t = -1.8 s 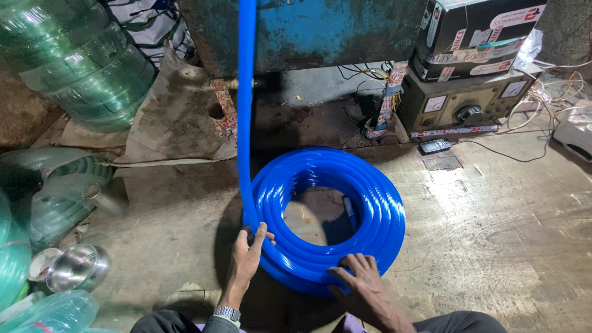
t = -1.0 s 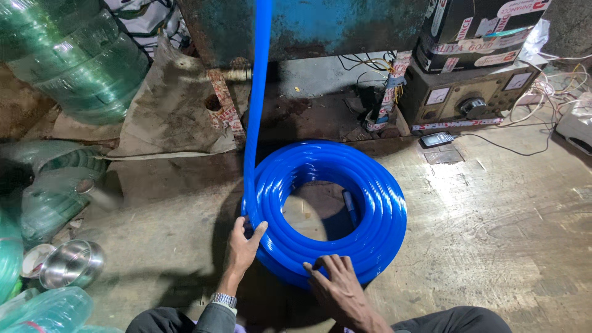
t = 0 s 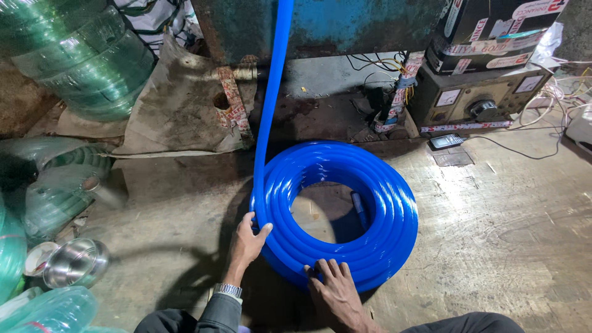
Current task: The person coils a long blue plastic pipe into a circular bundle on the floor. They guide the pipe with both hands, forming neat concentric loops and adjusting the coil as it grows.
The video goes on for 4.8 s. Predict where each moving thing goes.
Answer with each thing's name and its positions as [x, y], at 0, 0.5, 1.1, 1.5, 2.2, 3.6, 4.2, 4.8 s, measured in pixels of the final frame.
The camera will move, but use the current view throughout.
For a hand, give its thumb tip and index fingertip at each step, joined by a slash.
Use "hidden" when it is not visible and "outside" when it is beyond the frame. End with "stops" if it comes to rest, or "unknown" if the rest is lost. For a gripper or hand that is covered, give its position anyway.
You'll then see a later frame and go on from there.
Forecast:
left hand: [270, 224]/[254, 212] [265, 197]/[251, 186] [263, 201]/[252, 189] [260, 198]/[251, 189] [260, 196]/[254, 185] [262, 181]/[268, 168] stops
right hand: [311, 281]/[305, 266] [291, 267]/[287, 250] [290, 276]/[285, 254] [290, 273]/[286, 252] [332, 290]/[316, 269] [356, 68]/[366, 59] [362, 90]/[372, 74] [363, 107]/[370, 92]

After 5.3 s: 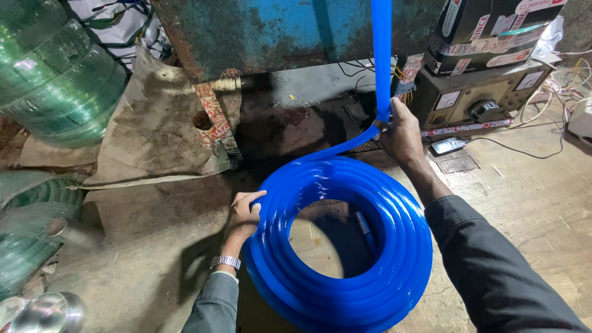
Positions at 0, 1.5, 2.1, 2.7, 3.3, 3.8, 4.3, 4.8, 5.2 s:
long blue plastic pipe: [335, 178] [335, 177] [335, 177] [335, 177] [346, 180] [352, 181] [350, 179] [359, 177] [358, 174]
left hand: [256, 204]/[265, 190] [257, 236]/[259, 216] [261, 245]/[255, 227] [262, 253]/[258, 235] [339, 125]/[336, 114] [398, 34]/[369, 20] [364, 90]/[363, 75] [355, 131]/[357, 111] [347, 163]/[360, 144]
right hand: [376, 123]/[383, 106] [384, 147]/[389, 134] [390, 157]/[396, 153] [395, 154]/[399, 147] [401, 155]/[405, 132] [385, 187]/[390, 170] [402, 198]/[408, 180] [413, 202]/[413, 183] [409, 189]/[404, 192]

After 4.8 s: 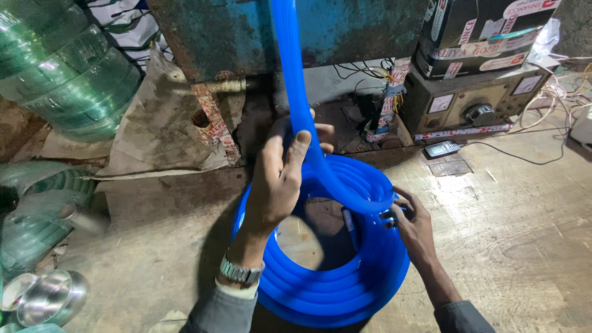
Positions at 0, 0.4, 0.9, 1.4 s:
left hand: [307, 132]/[316, 114] [301, 161]/[319, 145] [305, 184]/[332, 178] [347, 198]/[354, 209]
right hand: [392, 204]/[394, 186] [394, 191]/[391, 195] [404, 193]/[399, 185] [403, 197]/[403, 190]

